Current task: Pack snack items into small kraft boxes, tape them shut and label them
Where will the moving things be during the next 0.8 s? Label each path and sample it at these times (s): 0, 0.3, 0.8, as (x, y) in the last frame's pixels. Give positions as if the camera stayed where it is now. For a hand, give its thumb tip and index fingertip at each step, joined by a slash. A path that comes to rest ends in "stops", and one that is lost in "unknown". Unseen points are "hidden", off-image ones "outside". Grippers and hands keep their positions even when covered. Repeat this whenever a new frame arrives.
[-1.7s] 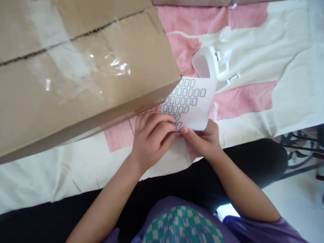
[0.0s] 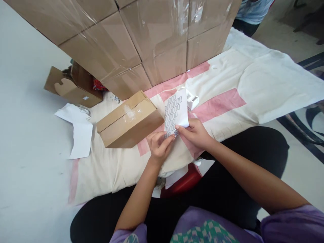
sheet of label stickers: (176, 112) (180, 116) (206, 80)
left hand: (172, 138)/(174, 137) (176, 141)/(177, 141) (177, 142)/(177, 143)
right hand: (176, 126)/(179, 132) (180, 123)/(180, 126) (210, 92)/(212, 86)

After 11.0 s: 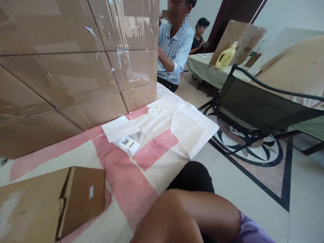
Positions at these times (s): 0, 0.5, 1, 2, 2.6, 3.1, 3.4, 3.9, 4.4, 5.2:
taped kraft box: hidden hidden (14, 219) (25, 209) (25, 209) (23, 211) (6, 230) (8, 231) (11, 226) (9, 225)
crumpled label sticker: hidden hidden (83, 240) (95, 187) (95, 188) (95, 189) (94, 191) (90, 200) (89, 201) (87, 201)

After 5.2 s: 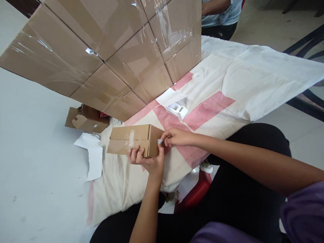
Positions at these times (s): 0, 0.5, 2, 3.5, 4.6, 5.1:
taped kraft box: (135, 141) (135, 141) (135, 140) (137, 141) (145, 36) (228, 38)
crumpled label sticker: (160, 142) (160, 142) (159, 142) (159, 142) (236, 26) (262, 37)
left hand: (157, 145)/(145, 150) (157, 145)/(144, 149) (157, 144)/(144, 148) (158, 144)/(144, 150) (219, 48)/(195, 2) (252, 42)/(253, 21)
right hand: (169, 145)/(161, 145) (159, 143)/(160, 144) (163, 141)/(160, 144) (183, 105)/(181, 108) (185, 91)/(182, 98) unknown

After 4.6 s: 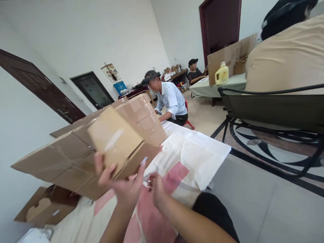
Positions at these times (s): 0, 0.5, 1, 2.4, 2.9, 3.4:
taped kraft box: (120, 145) (178, 127) stops
kraft box with loose flaps: (47, 206) (47, 206) (47, 206) (18, 219) (15, 220) hidden
crumpled label sticker: (144, 161) (187, 134) hidden hidden hidden hidden
left hand: (144, 163)/(120, 168) (185, 135)/(180, 128) (156, 150)/(156, 144) (40, 215)/(33, 212) (34, 213)/(35, 210) unknown

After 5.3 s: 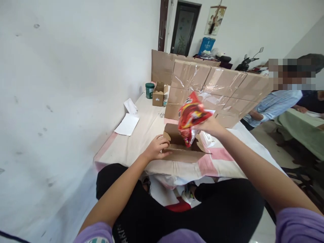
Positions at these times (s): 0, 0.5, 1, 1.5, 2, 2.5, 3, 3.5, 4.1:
kraft box with loose flaps: (183, 147) (187, 145) (182, 144) (186, 143) (183, 146) (180, 147) (180, 145) (178, 137) (178, 137)
red snack bag: (191, 119) (181, 131) (180, 141) (175, 145) hidden hidden hidden hidden hidden
left hand: (171, 152)/(167, 150) (168, 152)/(172, 148) (166, 150)/(168, 151) (169, 152)/(169, 151) (169, 142)/(166, 128) (166, 143)/(170, 135) (174, 146)/(176, 137) (214, 162)/(214, 143) (213, 149)/(203, 133)
right hand: (192, 128)/(191, 115) (182, 136)/(182, 130) (186, 142)/(184, 139) (178, 146)/(176, 141) (218, 135)/(211, 128) (220, 135)/(212, 134) (214, 135)/(209, 142) (213, 137)/(209, 142) (216, 144)/(213, 148)

